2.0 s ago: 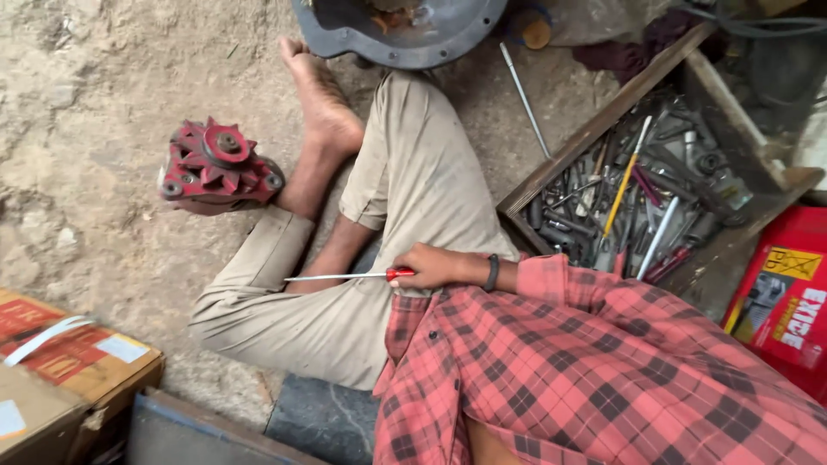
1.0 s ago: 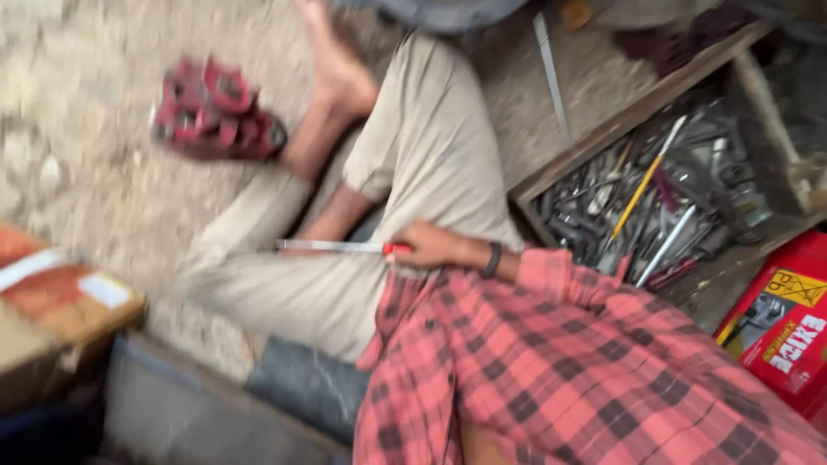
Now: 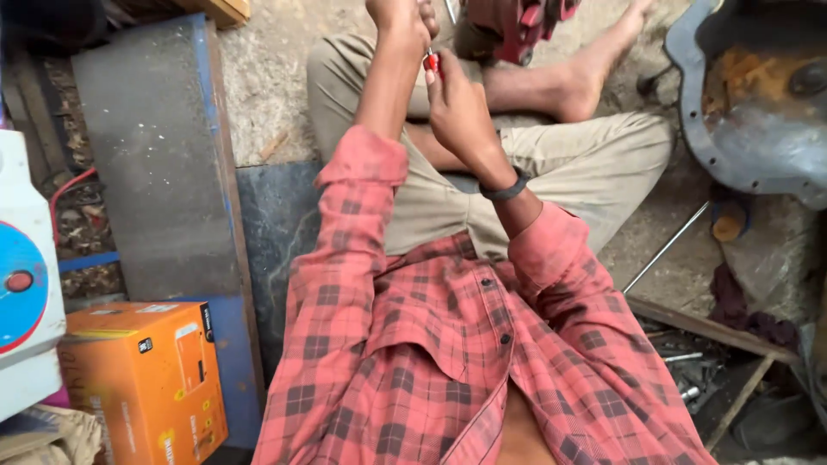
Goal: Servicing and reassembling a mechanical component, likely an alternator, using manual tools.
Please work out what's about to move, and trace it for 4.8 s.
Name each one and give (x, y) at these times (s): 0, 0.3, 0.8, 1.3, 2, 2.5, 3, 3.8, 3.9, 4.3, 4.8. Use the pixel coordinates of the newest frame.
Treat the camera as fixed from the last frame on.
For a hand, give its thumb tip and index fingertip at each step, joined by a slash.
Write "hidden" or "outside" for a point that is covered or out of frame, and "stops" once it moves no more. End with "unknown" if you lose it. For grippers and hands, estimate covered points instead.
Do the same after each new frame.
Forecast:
long red-handled screwdriver: (429, 54) (399, 228) (430, 131) (441, 164) (458, 170) (556, 111) (577, 105) (620, 115) (620, 107) (615, 110) (611, 80)
red and grey alternator: (514, 21) (514, 21) (514, 21) (514, 21) (514, 21) (492, 38) (502, 15) outside outside outside outside
left hand: outside outside (397, 130)/(435, 121) (426, 170)/(437, 163) (471, 193)/(481, 187) outside/(460, 8) outside outside outside outside outside
right hand: (431, 70)/(431, 54) (464, 81)/(460, 69) (512, 157)/(494, 127) (501, 208)/(489, 174) (496, 214)/(500, 189) (580, 158)/(577, 132) (615, 135)/(598, 118) (665, 122)/(655, 113) (669, 117)/(657, 105) (654, 132)/(655, 92) (648, 104)/(647, 58)

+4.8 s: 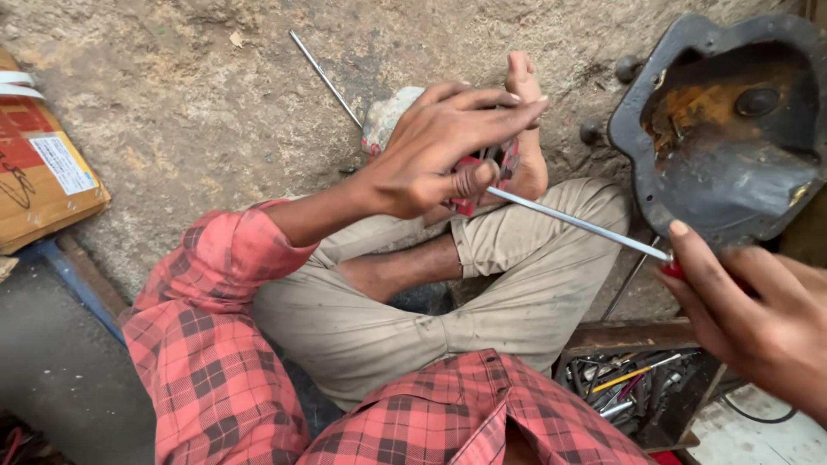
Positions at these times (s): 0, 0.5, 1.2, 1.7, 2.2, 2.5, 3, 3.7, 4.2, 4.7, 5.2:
long red-handled screwdriver: (618, 239) (616, 225) (620, 212) (606, 233) (614, 259) (617, 226) (612, 258) (629, 199) (618, 273) (599, 300) (620, 226)
red and grey alternator: (442, 149) (471, 175) (474, 208) (487, 181) (478, 221) (463, 239) (468, 229) (448, 235) (451, 232) (447, 226) (451, 243)
left hand: (497, 177)/(538, 100) (485, 180)/(544, 106) (473, 176)/(502, 101) (497, 172)/(511, 100) (483, 185)/(510, 115) (459, 228)/(511, 125) (472, 206)/(510, 117) (460, 203)/(515, 119) (436, 187)/(504, 102) (425, 174)/(500, 97) (440, 201)/(512, 111)
right hand: (668, 281)/(666, 228) (704, 262)/(678, 230) (698, 279)/(684, 253) (693, 278)/(684, 238) (682, 338)/(680, 277) (682, 276)/(668, 252) (677, 307)/(692, 277) (715, 274)/(711, 240) (719, 332)/(720, 273) (673, 340)/(689, 319) (673, 279)/(661, 264)

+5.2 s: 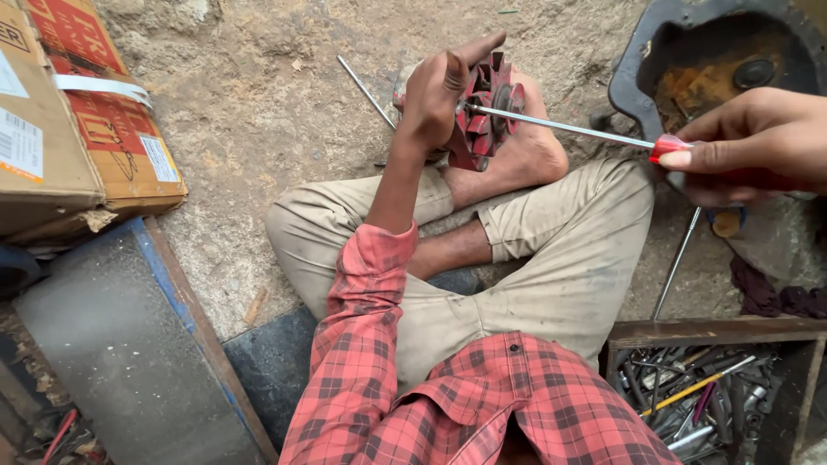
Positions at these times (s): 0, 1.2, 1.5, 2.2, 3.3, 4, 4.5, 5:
long red-handled screwdriver: (618, 138) (614, 139) (616, 123) (619, 147) (625, 123) (631, 125) (651, 135) (634, 132)
red and grey alternator: (468, 110) (469, 117) (466, 113) (479, 113) (474, 119) (482, 107) (490, 106) (491, 108)
left hand: (453, 61)/(497, 36) (458, 58)/(498, 43) (454, 49)/(493, 33) (470, 102)/(479, 65) (470, 100)/(482, 73) (471, 105)/(479, 75) stops
right hand: (680, 160)/(669, 166) (673, 143)/(681, 171) (701, 125)/(692, 104) (693, 190)/(643, 126) (707, 126)/(701, 96) (704, 154)/(696, 128) (708, 161)/(685, 120) (707, 149)/(697, 114)

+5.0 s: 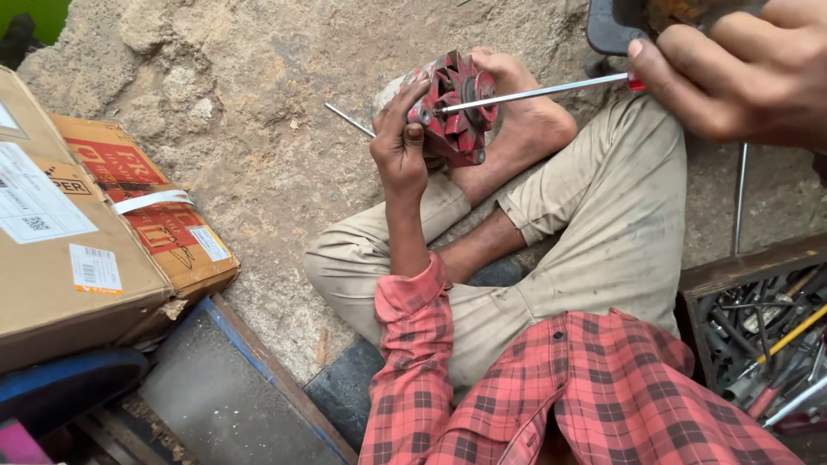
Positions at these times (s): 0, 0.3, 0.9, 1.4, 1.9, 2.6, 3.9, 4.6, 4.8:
long red-handled screwdriver: (592, 81) (599, 87) (585, 94) (583, 87) (568, 94) (593, 95) (632, 62) (589, 120) (600, 85)
red and grey alternator: (442, 110) (438, 110) (435, 116) (432, 113) (430, 126) (432, 127) (446, 111) (438, 112) (432, 114)
left hand: (418, 121)/(422, 84) (418, 122)/(420, 85) (415, 125)/(417, 90) (414, 132)/(415, 93) (409, 124)/(410, 96) (443, 149)/(416, 100) (418, 125)/(425, 116) (408, 121)/(415, 111) (406, 116)/(405, 102)
right hand: (679, 71)/(649, 41) (675, 92)/(643, 65) (661, 84)/(622, 73) (655, 95)/(643, 84) (648, 73)/(610, 59) (669, 103)/(660, 101) (733, 66)/(712, 68) (678, 156)/(636, 108) (683, 90)/(661, 79)

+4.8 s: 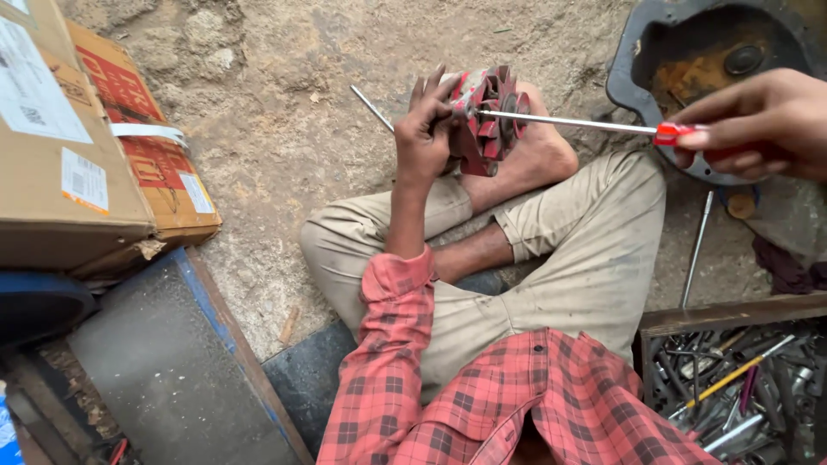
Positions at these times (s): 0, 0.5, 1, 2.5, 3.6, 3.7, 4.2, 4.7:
long red-handled screwdriver: (623, 127) (622, 131) (630, 156) (606, 180) (608, 139) (602, 154) (612, 169) (613, 152)
left hand: (449, 116)/(455, 102) (448, 119)/(459, 107) (448, 119)/(453, 118) (453, 118)/(458, 115) (444, 117)/(440, 120) (444, 117)/(444, 117) (447, 119)/(448, 119) (445, 120)/(454, 109)
right hand: (695, 142)/(673, 132) (698, 164)/(686, 134) (694, 195)/(672, 159) (676, 211)/(672, 183) (669, 153)/(678, 137) (660, 188)/(650, 150) (665, 189)/(660, 152) (673, 185)/(658, 158)

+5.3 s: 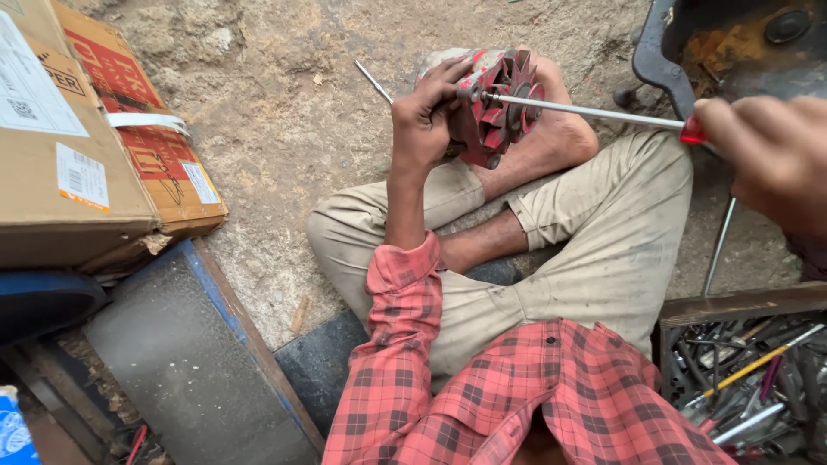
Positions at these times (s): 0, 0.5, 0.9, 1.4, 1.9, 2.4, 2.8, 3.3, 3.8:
long red-handled screwdriver: (641, 119) (654, 122) (636, 130) (641, 136) (649, 128) (645, 126) (641, 133) (684, 124) (649, 140)
red and grey alternator: (483, 105) (486, 103) (483, 100) (483, 104) (487, 104) (484, 103) (484, 107) (487, 101) (506, 106)
left hand: (451, 97)/(465, 89) (447, 97)/(457, 90) (447, 98)/(462, 85) (451, 92)/(459, 86) (458, 94)/(468, 81) (456, 96)/(463, 77) (477, 102)/(487, 87) (474, 102)/(474, 85) (482, 102)/(485, 86)
right hand: (711, 167)/(698, 122) (761, 113)/(721, 108) (704, 172)/(698, 137) (728, 148)/(694, 167) (765, 130)/(748, 101) (727, 158)/(719, 127) (726, 151)/(702, 138) (727, 174)/(749, 157) (654, 177)/(670, 165)

